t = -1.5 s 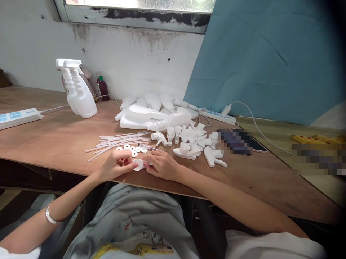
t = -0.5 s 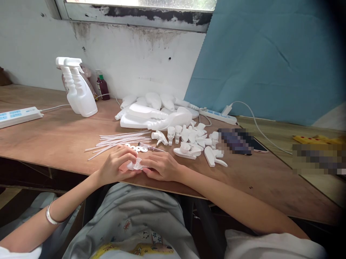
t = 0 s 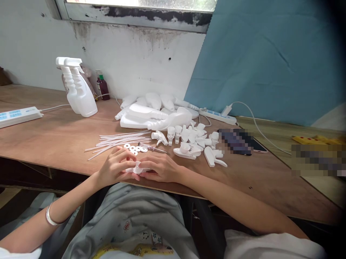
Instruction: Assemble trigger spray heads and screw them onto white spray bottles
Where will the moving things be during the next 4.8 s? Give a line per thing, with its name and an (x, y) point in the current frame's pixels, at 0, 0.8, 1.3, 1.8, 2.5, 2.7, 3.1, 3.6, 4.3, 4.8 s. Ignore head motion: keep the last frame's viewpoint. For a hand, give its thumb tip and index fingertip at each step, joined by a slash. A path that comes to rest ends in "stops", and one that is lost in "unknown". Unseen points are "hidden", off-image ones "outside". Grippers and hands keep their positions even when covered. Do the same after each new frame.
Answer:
left hand: (139, 175)/(136, 167) (139, 174)/(137, 169) (139, 172)/(137, 169) (139, 172)/(137, 168) (138, 172)/(138, 169) (138, 172)/(137, 169) (138, 170)/(135, 168) stops
right hand: (142, 175)/(138, 167) (143, 174)/(136, 168) (143, 174)/(137, 168) (141, 174)/(137, 168) (141, 172)/(138, 169) (141, 171)/(138, 169) (140, 173)/(139, 162) stops

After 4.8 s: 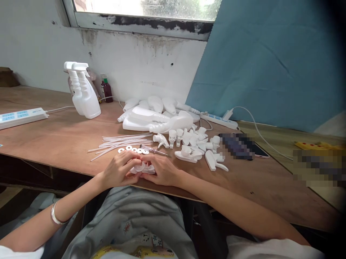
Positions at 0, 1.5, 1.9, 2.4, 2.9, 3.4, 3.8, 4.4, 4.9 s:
thin white dip tube: hidden hidden (118, 138) (83, 122) (83, 130) (87, 131) (84, 129) (101, 115) (124, 114)
left hand: (140, 170)/(141, 166) (110, 150)/(105, 153) (110, 145)/(107, 148) (128, 148)/(127, 150) (127, 152)/(128, 152) (127, 154)/(129, 154) (126, 156)/(130, 155) (137, 156)/(134, 153) (141, 159)/(139, 158)

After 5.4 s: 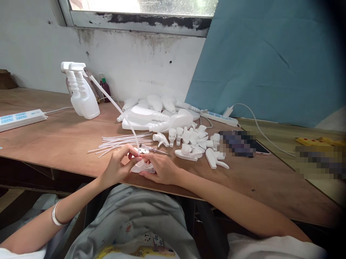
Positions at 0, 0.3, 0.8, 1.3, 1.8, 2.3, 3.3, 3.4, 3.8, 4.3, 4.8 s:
white trigger spray head: (142, 166) (142, 166) (142, 166) (142, 166) (141, 165) (142, 165) (143, 166) (143, 166) (140, 161) (133, 150) (127, 147)
thin white dip tube: (122, 112) (124, 113) (127, 115) (125, 114) (127, 110) (107, 118) (122, 125) (98, 129) (127, 112) (99, 96) (160, 105)
left hand: (140, 158)/(137, 158) (141, 159)/(138, 159) (140, 158)/(137, 160) (140, 158)/(136, 159) (141, 151)/(133, 159) (140, 153)/(133, 163) (142, 157)/(134, 165) (141, 156)/(134, 165) (145, 166)/(142, 158) (138, 153)/(134, 148) (133, 149)/(124, 141)
right hand: (141, 173)/(141, 160) (142, 173)/(142, 160) (142, 173)/(141, 160) (142, 173)/(141, 159) (141, 173)/(141, 158) (141, 173)/(141, 159) (141, 173)/(141, 160) (141, 173)/(141, 159) (143, 169)/(143, 156) (183, 116)/(182, 106) (186, 122)/(184, 115)

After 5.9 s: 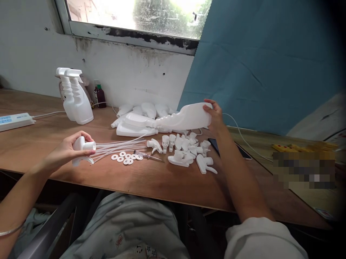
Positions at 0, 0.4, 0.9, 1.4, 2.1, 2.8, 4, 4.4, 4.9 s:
white trigger spray head: (83, 148) (86, 148) (75, 143) (83, 146) (99, 146) (113, 146) (106, 151) stops
white plastic spray bottle: (187, 118) (181, 121) (189, 120) (182, 123) (183, 122) (160, 135) (152, 152) stops
left hand: (97, 152)/(90, 143) (97, 153)/(94, 141) (88, 147)/(84, 137) (94, 151)/(92, 140) unknown
right hand: (203, 106)/(206, 101) (195, 108)/(196, 101) (205, 108)/(206, 103) (196, 109)/(195, 105) (197, 109)/(197, 106) (179, 125)/(185, 116) (170, 157)/(174, 143) stops

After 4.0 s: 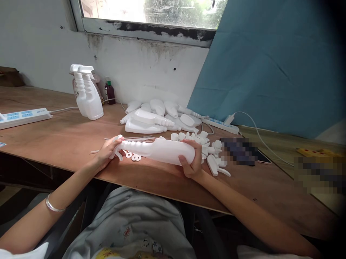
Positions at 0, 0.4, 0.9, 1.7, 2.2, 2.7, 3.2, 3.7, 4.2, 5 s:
left hand: (125, 139)/(124, 142) (125, 146)/(125, 140) (125, 141)/(125, 142) (127, 141)/(126, 143) (128, 142)/(126, 143) (124, 138)/(126, 141) (125, 143)/(124, 138) stops

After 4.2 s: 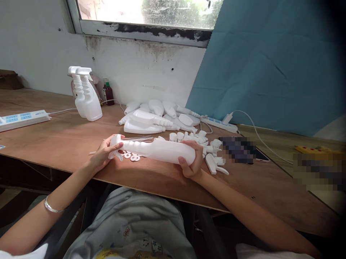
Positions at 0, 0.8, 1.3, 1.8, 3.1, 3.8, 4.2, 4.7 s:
white trigger spray head: (116, 145) (113, 142) (106, 140) (107, 129) (91, 72) (97, 78) (96, 78) (100, 78)
white plastic spray bottle: (163, 150) (164, 150) (161, 149) (147, 171) (104, 112) stops
left hand: (124, 144)/(124, 138) (122, 143)/(121, 136) (117, 140)/(113, 133) (110, 122)/(108, 120) (110, 84)/(101, 68) (111, 106)/(102, 93) (111, 114)/(98, 101) (106, 126)/(99, 121)
right hand: (179, 158)/(186, 143) (183, 154)/(188, 139) (188, 145)/(186, 135) (162, 196)/(167, 196) (156, 179)/(150, 174) (156, 175)/(149, 172) stops

